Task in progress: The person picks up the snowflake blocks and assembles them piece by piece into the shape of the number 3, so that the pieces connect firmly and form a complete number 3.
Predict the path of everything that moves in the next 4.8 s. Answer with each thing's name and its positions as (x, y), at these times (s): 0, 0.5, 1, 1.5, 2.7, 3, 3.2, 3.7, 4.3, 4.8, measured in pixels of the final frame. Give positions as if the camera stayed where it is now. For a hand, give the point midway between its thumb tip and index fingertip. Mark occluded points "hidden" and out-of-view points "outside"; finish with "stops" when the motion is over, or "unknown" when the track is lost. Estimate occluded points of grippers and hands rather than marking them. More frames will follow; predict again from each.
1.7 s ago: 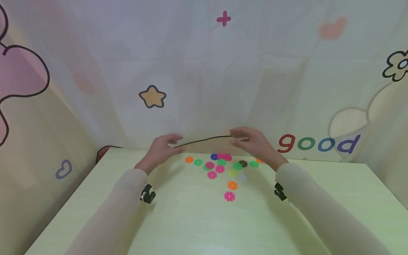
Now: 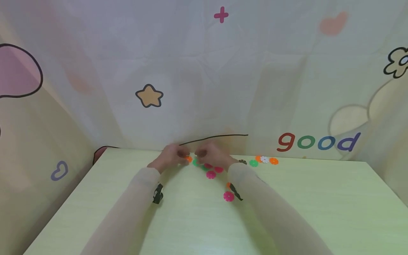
orange snowflake block: (189, 159) (188, 161) (187, 160) (189, 155) (204, 154) (204, 153) (204, 151) stops
green snowflake block: (196, 162) (196, 162) (197, 162) (201, 153) (214, 151) (215, 151) (214, 151) (212, 152) stops
left hand: (192, 157) (192, 159) (189, 157) (191, 151) (204, 150) stops
right hand: (199, 156) (198, 160) (200, 159) (204, 151) (220, 150) (220, 151) (219, 152) (217, 155) (216, 155) (213, 156)

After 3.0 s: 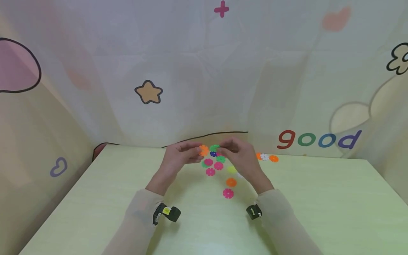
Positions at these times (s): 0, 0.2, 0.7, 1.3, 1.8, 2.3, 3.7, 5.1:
orange snowflake block: (204, 150) (203, 148) (203, 145) (203, 145) (202, 147) (201, 148) (199, 158) (205, 161)
green snowflake block: (214, 148) (213, 148) (211, 149) (211, 149) (209, 150) (207, 152) (199, 166) (204, 170)
left hand: (204, 146) (203, 145) (203, 143) (203, 143) (202, 146) (201, 147) (200, 154) (206, 156)
right hand: (220, 148) (218, 150) (217, 152) (215, 152) (213, 153) (210, 158) (209, 159) (214, 153)

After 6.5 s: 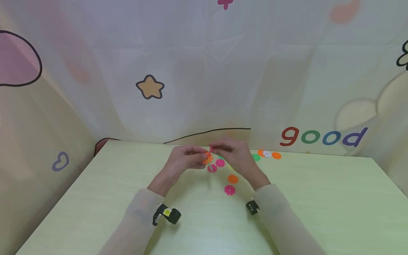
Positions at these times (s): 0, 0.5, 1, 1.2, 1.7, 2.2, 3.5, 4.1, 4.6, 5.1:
green snowflake block: (212, 167) (214, 168) (211, 168) (209, 168) (207, 168) (206, 167) (203, 169) (201, 166) stops
orange snowflake block: (233, 179) (233, 179) (233, 179) (233, 179) (233, 179) (232, 178) (218, 150) stops
right hand: (213, 148) (212, 148) (216, 146) (219, 147) (230, 172) (232, 173) (220, 147) (219, 146) stops

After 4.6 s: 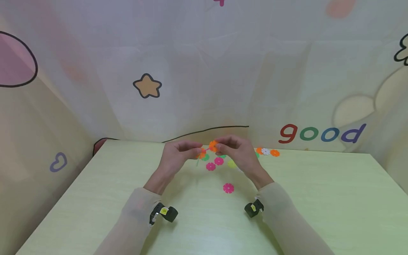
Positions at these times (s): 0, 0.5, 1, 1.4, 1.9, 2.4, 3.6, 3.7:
orange snowflake block: (201, 154) (202, 155) (203, 155) (205, 158) (207, 168) (207, 164) stops
green snowflake block: (198, 162) (199, 164) (200, 164) (206, 166) (209, 168) (211, 170) stops
pink snowflake block: (207, 149) (208, 149) (208, 149) (209, 151) (208, 160) (208, 156) (204, 156) (204, 156)
orange snowflake block: (214, 146) (215, 145) (214, 144) (214, 145) (209, 151) (210, 148) (203, 148) (203, 148)
right hand: (218, 143) (219, 141) (217, 142) (217, 141) (213, 148) (215, 146) (226, 179) (225, 183)

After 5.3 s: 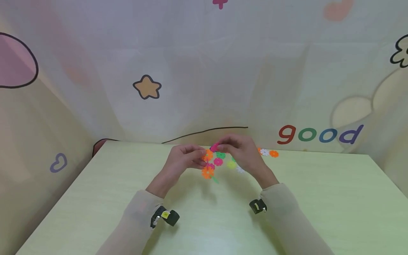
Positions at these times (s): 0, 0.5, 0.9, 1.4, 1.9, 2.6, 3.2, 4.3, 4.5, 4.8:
pink snowflake block: (214, 147) (214, 148) (213, 148) (212, 149) (212, 149) (208, 151) (203, 149) (205, 149) (206, 149) (206, 153)
pink snowflake block: (212, 166) (212, 166) (212, 166) (212, 166) (212, 166) (212, 166) (212, 166) (217, 160) (221, 147) (218, 143)
right hand: (218, 146) (217, 146) (216, 147) (215, 147) (215, 148) (213, 147) (212, 164) (218, 159) (223, 145) (221, 139)

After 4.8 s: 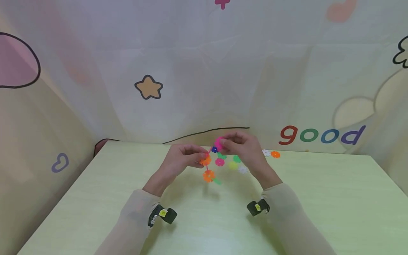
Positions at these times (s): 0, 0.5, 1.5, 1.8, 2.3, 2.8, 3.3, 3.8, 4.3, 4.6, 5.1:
orange snowflake block: (208, 176) (207, 176) (207, 175) (211, 176) (215, 178) (217, 180) (217, 179) (218, 179) (218, 179) (217, 181) (215, 186)
green snowflake block: (217, 181) (214, 183) (215, 182) (219, 181) (224, 180) (226, 180) (226, 177) (228, 178) (228, 179) (226, 180) (224, 188)
pink snowflake block: (207, 168) (207, 168) (207, 167) (209, 168) (211, 172) (212, 175) (211, 174) (212, 174) (213, 175) (212, 175) (210, 179)
orange snowflake block: (205, 160) (206, 160) (206, 159) (208, 160) (207, 165) (206, 168) (206, 167) (206, 168) (206, 169) stops
pink snowflake block: (208, 153) (210, 152) (210, 152) (210, 152) (208, 157) (206, 160) (205, 160) (205, 161) stops
pink snowflake block: (219, 143) (216, 146) (215, 145) (214, 145) (209, 149) (207, 152) (205, 152) (206, 152) stops
pink snowflake block: (220, 162) (220, 162) (220, 162) (220, 162) (220, 162) (220, 162) (220, 162) (220, 162) (219, 162) (216, 157) (215, 147)
right hand: (222, 140) (218, 143) (218, 140) (218, 141) (215, 146) (217, 146) (219, 156) (218, 161) (218, 161) (219, 155) (219, 146)

